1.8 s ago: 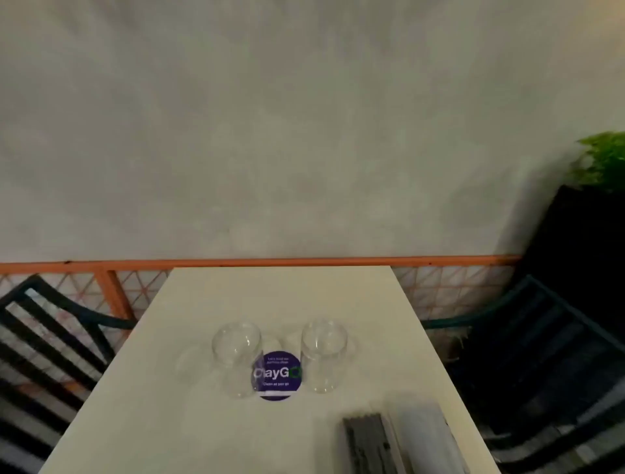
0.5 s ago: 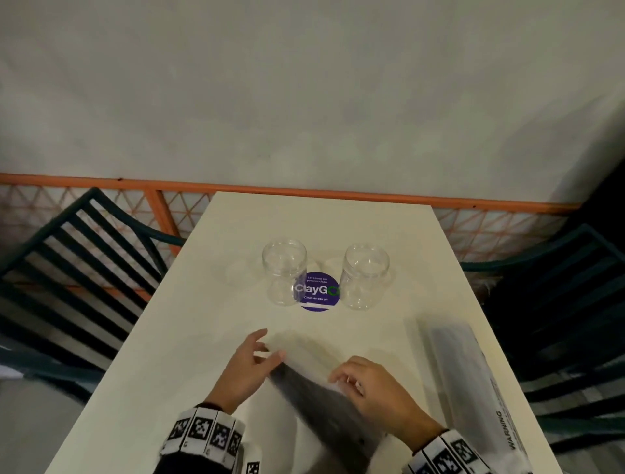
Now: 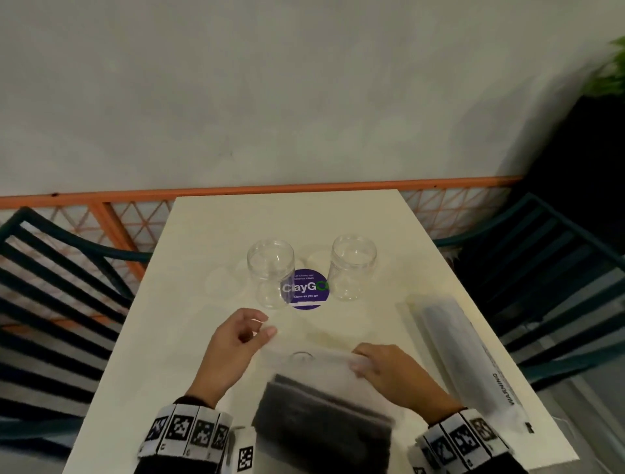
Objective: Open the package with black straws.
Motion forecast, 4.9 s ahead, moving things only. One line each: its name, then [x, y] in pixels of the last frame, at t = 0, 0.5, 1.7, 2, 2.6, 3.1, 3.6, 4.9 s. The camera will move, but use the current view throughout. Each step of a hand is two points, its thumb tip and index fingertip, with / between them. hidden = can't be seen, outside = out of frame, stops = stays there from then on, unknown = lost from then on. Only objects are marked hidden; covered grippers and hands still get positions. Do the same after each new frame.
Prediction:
frosted plastic bag with circled L: [324, 410] [314, 308] [313, 328] [307, 328] [319, 329] [314, 314] [318, 317] [319, 324]
bunch of black straws: [322, 428] [313, 331] [327, 352] [315, 357] [332, 355] [318, 351] [319, 354] [321, 361]
left hand: [274, 327]/[269, 320] [236, 277]/[236, 270] [238, 292]/[243, 288] [205, 290]/[212, 286] [363, 290]/[360, 288] [261, 292]/[262, 265] [260, 293]/[254, 284] [272, 297]/[275, 303]
right hand: [346, 360]/[346, 355] [401, 293]/[399, 292] [342, 274]/[337, 280] [398, 265]/[391, 270] [379, 287]/[383, 284] [380, 270]/[386, 268] [376, 283]/[368, 284] [370, 282]/[364, 288]

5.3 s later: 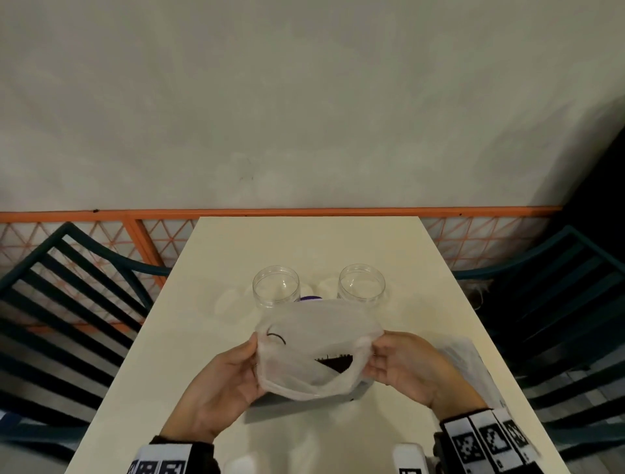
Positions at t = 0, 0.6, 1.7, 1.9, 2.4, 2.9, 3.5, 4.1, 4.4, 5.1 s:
frosted plastic bag with circled L: [315, 359] [311, 366] [321, 390] [320, 388] [318, 381] [317, 392] [322, 382] [313, 382] [320, 396] [322, 401]
bunch of black straws: [311, 401] [308, 390] [320, 412] [319, 412] [315, 411] [316, 407] [317, 402] [314, 390] [316, 397] [321, 414]
left hand: [261, 334]/[280, 335] [259, 358]/[258, 351] [282, 381]/[275, 389] [266, 372]/[254, 394] [263, 369]/[265, 374] [257, 384]/[266, 381] [277, 390]/[266, 362] [270, 384]/[265, 367] [246, 388]/[243, 376] [281, 375]/[279, 401]
right hand: [368, 343]/[354, 335] [379, 346]/[380, 331] [377, 366]/[386, 371] [377, 355]/[399, 372] [372, 355]/[373, 361] [382, 380]/[378, 367] [385, 351]/[379, 358] [364, 384]/[354, 375] [385, 390]/[390, 379] [370, 355]/[361, 368]

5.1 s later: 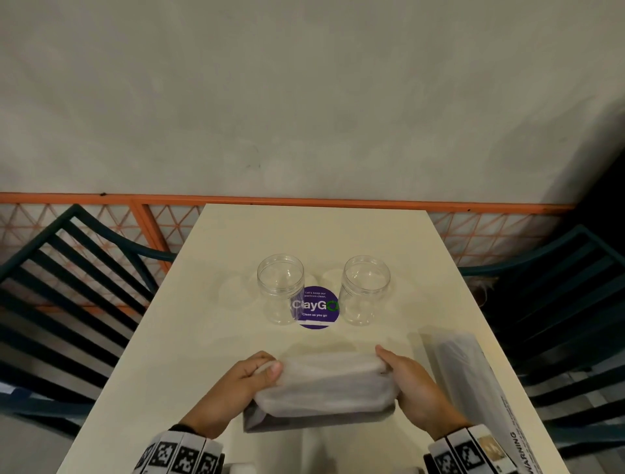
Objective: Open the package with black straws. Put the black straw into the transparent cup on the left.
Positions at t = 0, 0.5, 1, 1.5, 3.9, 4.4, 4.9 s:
frosted plastic bag with circled L: [323, 389] [326, 392] [326, 387] [320, 382] [317, 362] stops
bunch of black straws: [322, 401] [327, 391] [324, 405] [319, 381] [310, 359] [310, 357] [312, 353]
left hand: [283, 361]/[281, 386] [282, 396]/[273, 365] [258, 369]/[284, 383] [268, 367]/[290, 352] [262, 341]/[265, 348] [270, 352]/[264, 362] [288, 351]/[280, 340]
right hand: [373, 346]/[363, 358] [377, 385]/[366, 366] [390, 372]/[389, 369] [355, 367]/[357, 352] unknown

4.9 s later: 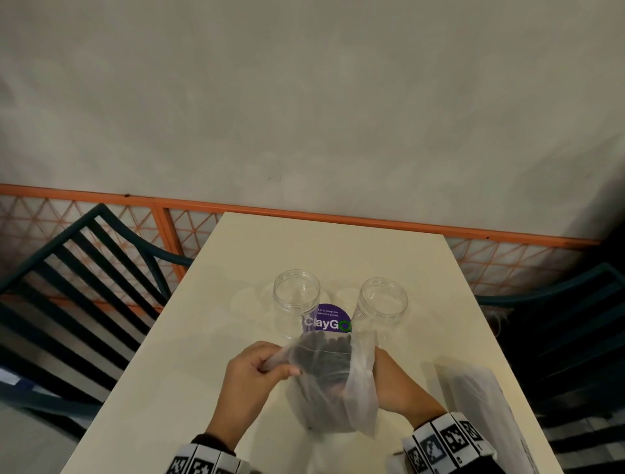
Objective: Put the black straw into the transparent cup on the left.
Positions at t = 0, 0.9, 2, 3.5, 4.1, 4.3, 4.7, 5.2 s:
frosted plastic bag with circled L: [332, 383] [304, 387] [323, 386] [382, 384] [364, 396] [357, 386] [379, 257] [353, 219]
bunch of black straws: [327, 376] [327, 356] [327, 339] [372, 342] [355, 370] [350, 379] [331, 263] [317, 244]
left hand: [304, 373]/[297, 360] [267, 366]/[282, 359] [295, 372]/[287, 376] [387, 353]/[380, 305] [366, 344]/[365, 328] [354, 346]/[357, 329] [285, 264]/[286, 237] [326, 295]/[279, 259]
right hand: [342, 369]/[333, 351] [316, 398]/[332, 330] [352, 378]/[361, 376] [358, 386]/[361, 364] [365, 409]/[343, 366] [350, 398]/[335, 371] [373, 277]/[369, 261] [342, 243]/[336, 235]

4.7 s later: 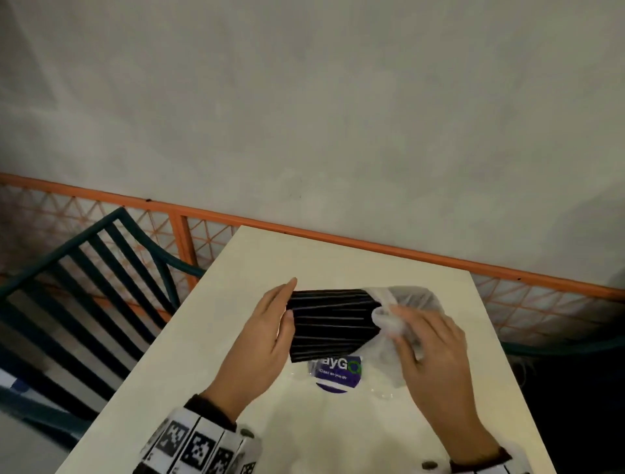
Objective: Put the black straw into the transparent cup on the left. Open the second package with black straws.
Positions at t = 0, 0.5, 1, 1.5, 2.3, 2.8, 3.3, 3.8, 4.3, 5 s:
frosted plastic bag with circled L: [402, 311] [372, 256] [355, 252] [361, 250] [326, 277] [331, 263] [312, 262] [242, 374] outside outside
bunch of black straws: [347, 321] [338, 291] [331, 291] [337, 296] [316, 320] [318, 330] stops
left hand: [294, 308]/[298, 276] [337, 337]/[290, 289] [318, 328]/[288, 300] [345, 348]/[307, 308] [331, 348]/[288, 297] [311, 315]/[299, 268] [274, 283]/[279, 274] [203, 392]/[218, 371] outside/[213, 467] outside
right hand: [393, 333]/[389, 311] [361, 285]/[354, 274] [344, 286]/[333, 277] [349, 287]/[340, 278] [326, 337]/[311, 324] [335, 326]/[302, 305] [352, 282]/[380, 245] [290, 403]/[297, 385] [311, 473]/outside outside

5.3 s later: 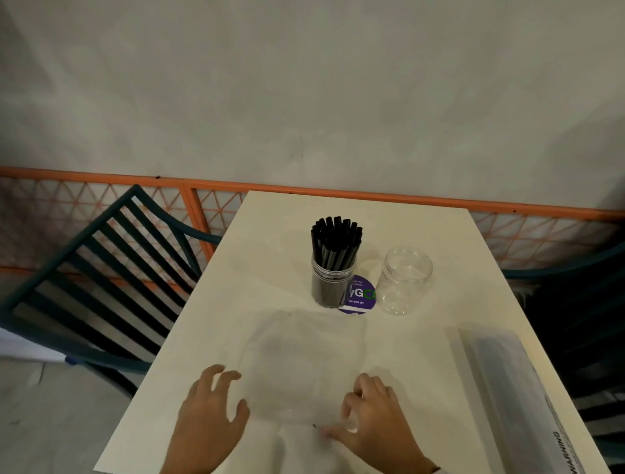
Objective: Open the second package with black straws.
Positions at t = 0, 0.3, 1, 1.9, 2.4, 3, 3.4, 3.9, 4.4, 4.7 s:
frosted plastic bag with circled L: [301, 366] [291, 355] [300, 358] [326, 355] stops
black-zippered package of black straws: [518, 403] [518, 403] [518, 403] [443, 396] [449, 408] [447, 412] [445, 400] [489, 368] [487, 375] [481, 369]
left hand: [248, 410]/[244, 391] [296, 366]/[302, 356] [269, 346]/[276, 333] [407, 359]/[396, 339] [415, 391]/[410, 355] [402, 344]/[410, 350] [405, 331]/[411, 333] [462, 268]/[470, 253] [585, 305]/[580, 302] [538, 298]/[534, 301]
right hand: [321, 431]/[350, 428] [299, 380]/[309, 346] [444, 374]/[443, 362] [456, 428]/[450, 383] [493, 407]/[463, 381] [528, 412]/[522, 372] [531, 390]/[531, 381] [611, 298]/[593, 295] [597, 318]/[585, 308] [619, 305]/[613, 302]

